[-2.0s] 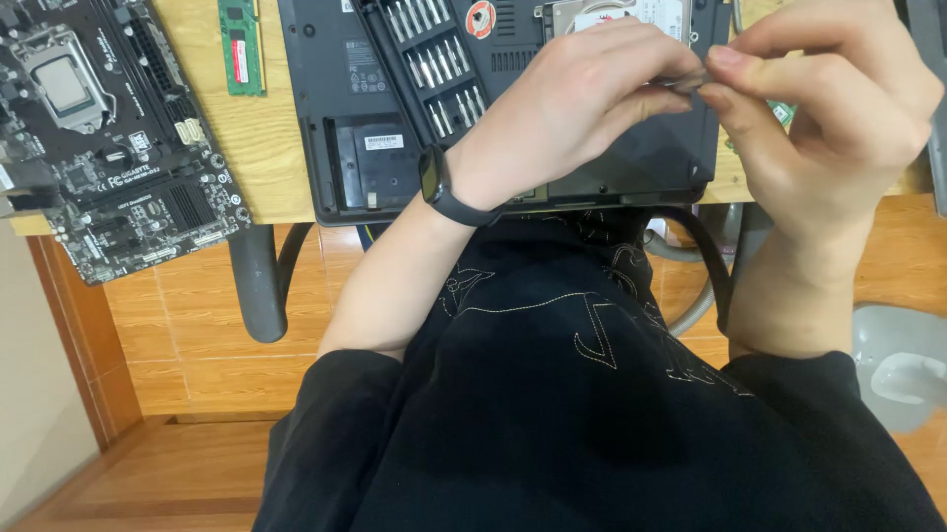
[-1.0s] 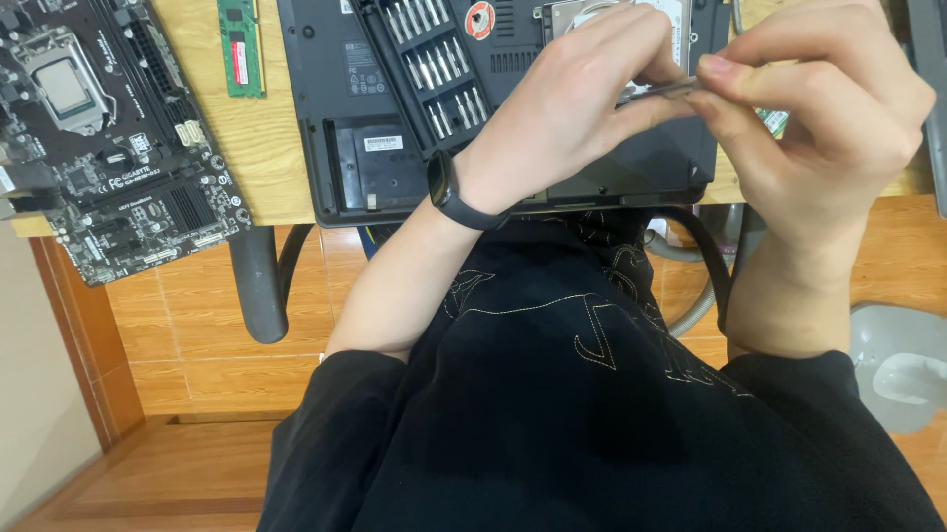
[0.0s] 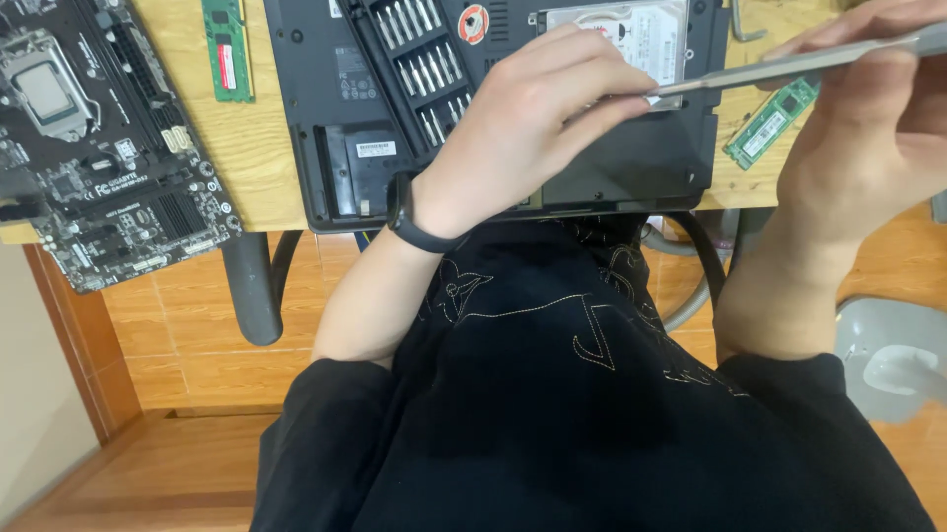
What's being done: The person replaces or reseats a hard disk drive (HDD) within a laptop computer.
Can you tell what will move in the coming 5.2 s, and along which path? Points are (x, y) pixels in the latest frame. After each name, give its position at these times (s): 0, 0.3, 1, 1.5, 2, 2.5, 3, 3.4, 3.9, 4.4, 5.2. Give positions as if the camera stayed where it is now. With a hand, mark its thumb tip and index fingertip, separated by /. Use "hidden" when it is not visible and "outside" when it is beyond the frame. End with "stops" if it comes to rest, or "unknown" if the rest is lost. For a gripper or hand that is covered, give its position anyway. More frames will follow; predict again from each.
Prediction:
silver precision screwdriver handle: (814, 62) (829, 75) (818, 124) (765, 129) (751, 118) (741, 126) (738, 121) (728, 129) (725, 123) (743, 119) (736, 119)
black screwdriver bit tray: (420, 68) (420, 68) (420, 68) (420, 68) (420, 68) (420, 68) (420, 68) (420, 68) (420, 68) (420, 68) (396, 48)
small metal screwdriver bit: (651, 93) (602, 103) (605, 158) (441, 91) (447, 94) hidden hidden hidden hidden hidden hidden
left hand: (640, 114)/(644, 87) (581, 115)/(584, 98) (584, 179)/(589, 158) (438, 96)/(420, 87) (442, 97)/(426, 100) (444, 111)/(428, 105) (435, 111)/(427, 62) (443, 115)/(434, 72) (464, 139)/(432, 69) (451, 126)/(436, 68) (464, 124)/(437, 116)
right hand: (884, 63)/(870, 42) (915, 87)/(877, 53) (897, 134)/(822, 134) (829, 87)/(774, 92) (822, 82)/(782, 79) (806, 88)/(769, 86) (800, 80)/(764, 82) (771, 99)/(748, 94) (763, 100)/(746, 97) (788, 86)/(764, 89) (771, 87)/(763, 79)

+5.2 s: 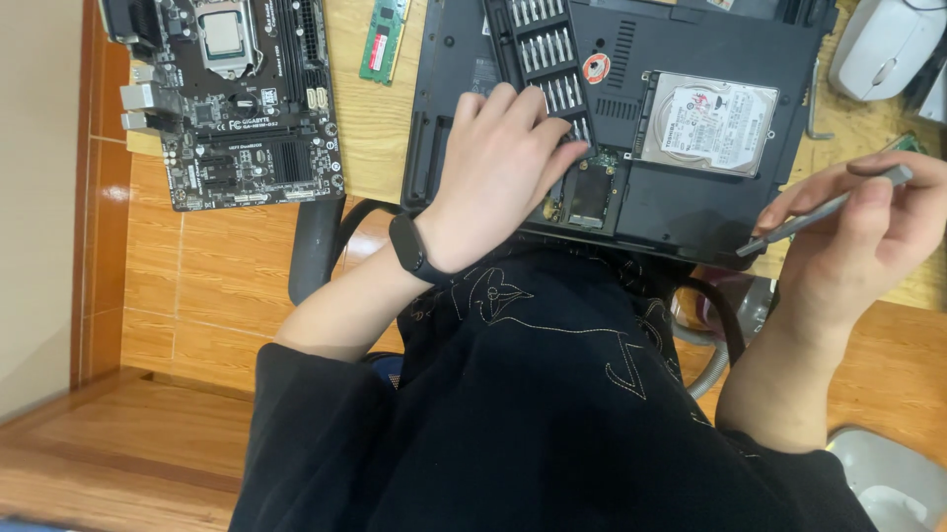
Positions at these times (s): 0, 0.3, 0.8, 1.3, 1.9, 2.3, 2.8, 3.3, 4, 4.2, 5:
silver precision screwdriver handle: (826, 210) (822, 211) (816, 210) (805, 213) (827, 216) (900, 232) (871, 220) (860, 233) (887, 184) (830, 163) (814, 137)
black screwdriver bit tray: (543, 71) (544, 69) (551, 67) (561, 71) (566, 79) stops
small metal screwdriver bit: hidden hidden hidden hidden hidden hidden (739, 222) (726, 223) (764, 170) (731, 164) (730, 158)
left hand: (580, 149)/(558, 136) (572, 160)/(567, 123) (554, 170)/(573, 117) (542, 173)/(570, 121) (602, 158)/(593, 148) (702, 223)/(714, 210) (715, 232)/(737, 213) (709, 229)/(728, 205) (681, 185)/(707, 124) (675, 195)/(689, 147) (671, 196)/(690, 149)
right hand: (868, 188)/(857, 182) (857, 193)/(849, 192) (856, 189)/(842, 188) (844, 184)/(830, 192) (889, 190)/(862, 196) outside (936, 221)/(911, 207) (899, 219)/(919, 220) (897, 176)/(866, 169) (830, 158)/(819, 151) (796, 130)/(789, 133)

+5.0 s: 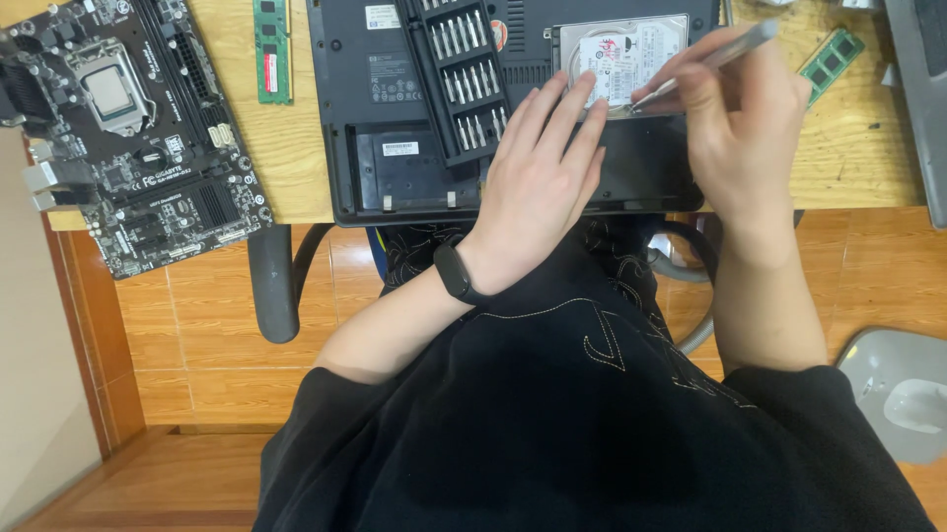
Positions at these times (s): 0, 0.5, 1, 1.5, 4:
silver precision screwdriver handle: (707, 64) (702, 70) (688, 82) (688, 81) (702, 110)
left hand: (595, 153)/(600, 102) (596, 152)/(601, 100) (596, 152)/(602, 101) (596, 150)/(601, 99) (692, 132)/(700, 86)
right hand: (686, 62)/(685, 64) (673, 69)/(681, 73) (642, 97)/(681, 83) (664, 101)/(669, 87) unknown

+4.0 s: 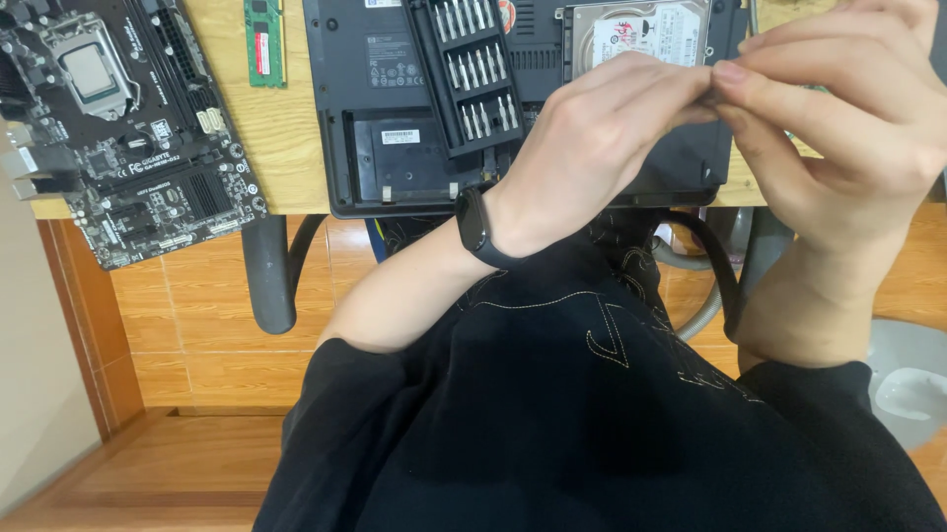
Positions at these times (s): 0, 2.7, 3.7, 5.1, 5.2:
silver precision screwdriver handle: (709, 95) (714, 80) (696, 81) (715, 66) (698, 85)
left hand: (698, 119)/(708, 69) (700, 102)/(719, 55) (715, 111)/(703, 55) (698, 104)/(727, 36) (707, 112)/(701, 77)

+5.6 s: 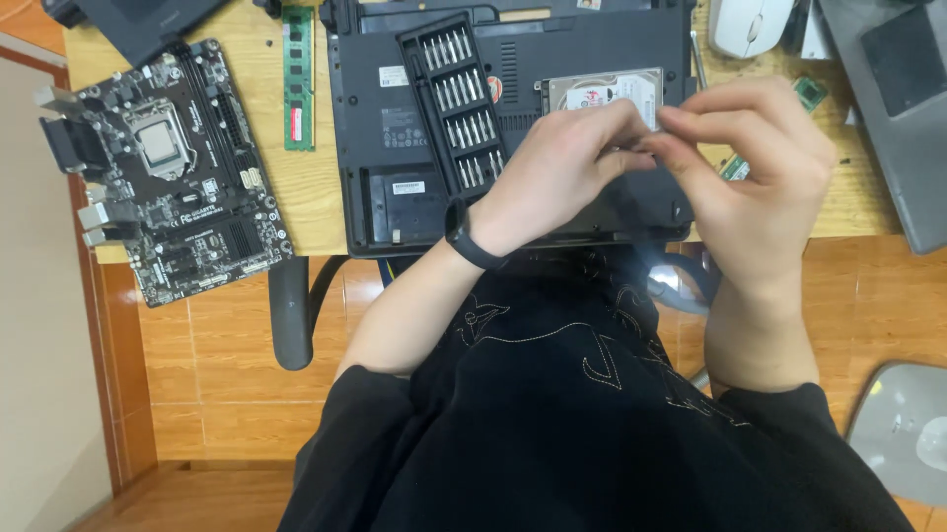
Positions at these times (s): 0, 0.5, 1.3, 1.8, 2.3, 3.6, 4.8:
silver precision screwdriver handle: (642, 143) (647, 135) (656, 134) (696, 128) (753, 142) (706, 226) (742, 192)
small metal screwdriver bit: hidden hidden (615, 154) (612, 134) (587, 101) (694, 167) (750, 116)
left hand: (649, 163)/(643, 138) (659, 154)/(644, 126) (618, 172)/(633, 132) (609, 141)/(594, 129) (570, 115)/(569, 101) (653, 202)/(667, 164) (452, 13)/outside
right hand: (657, 137)/(675, 120) (659, 137)/(673, 113) (671, 120)/(694, 103) (746, 131)/(771, 116) (843, 99)/(815, 95) (715, 169)/(687, 189) (768, 116)/(748, 150)

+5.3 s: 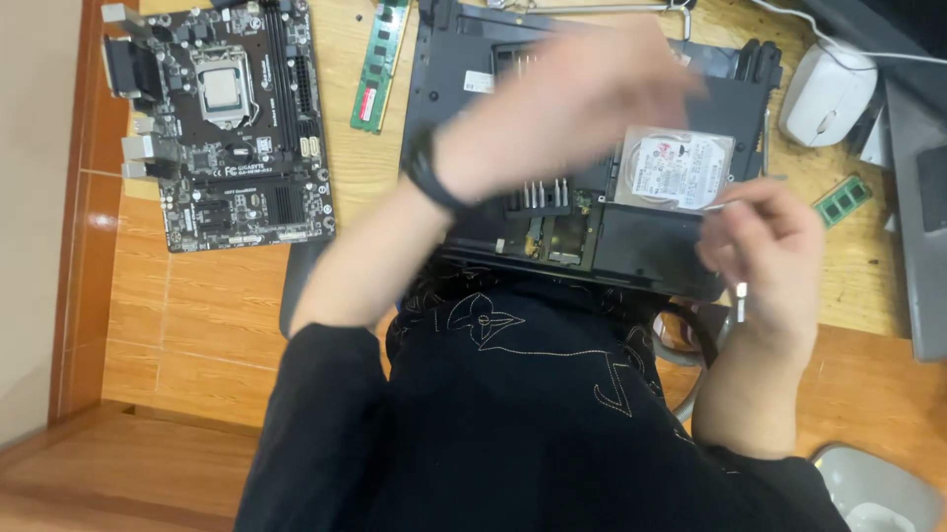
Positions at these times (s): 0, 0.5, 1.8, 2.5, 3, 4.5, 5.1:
silver precision screwdriver handle: (738, 273) (708, 281) (805, 230) (777, 111) (702, 97) (689, 76) (699, 76)
small metal screwdriver bit: (716, 207) (674, 221) (704, 232) (703, 132) (649, 122) hidden hidden
left hand: (640, 119)/(656, 88) (668, 244)/(687, 206) (684, 245)/(694, 223) (679, 239)/(686, 209) (671, 244)/(672, 221) (659, 112)/(673, 74) (676, 103)/(689, 77)
right hand: (733, 210)/(722, 212) (686, 224)/(675, 222) (900, 226)/(852, 215) (834, 110)/(815, 83) (742, 77)/(719, 74) (659, 84)/(679, 69) (711, 91)/(729, 65)

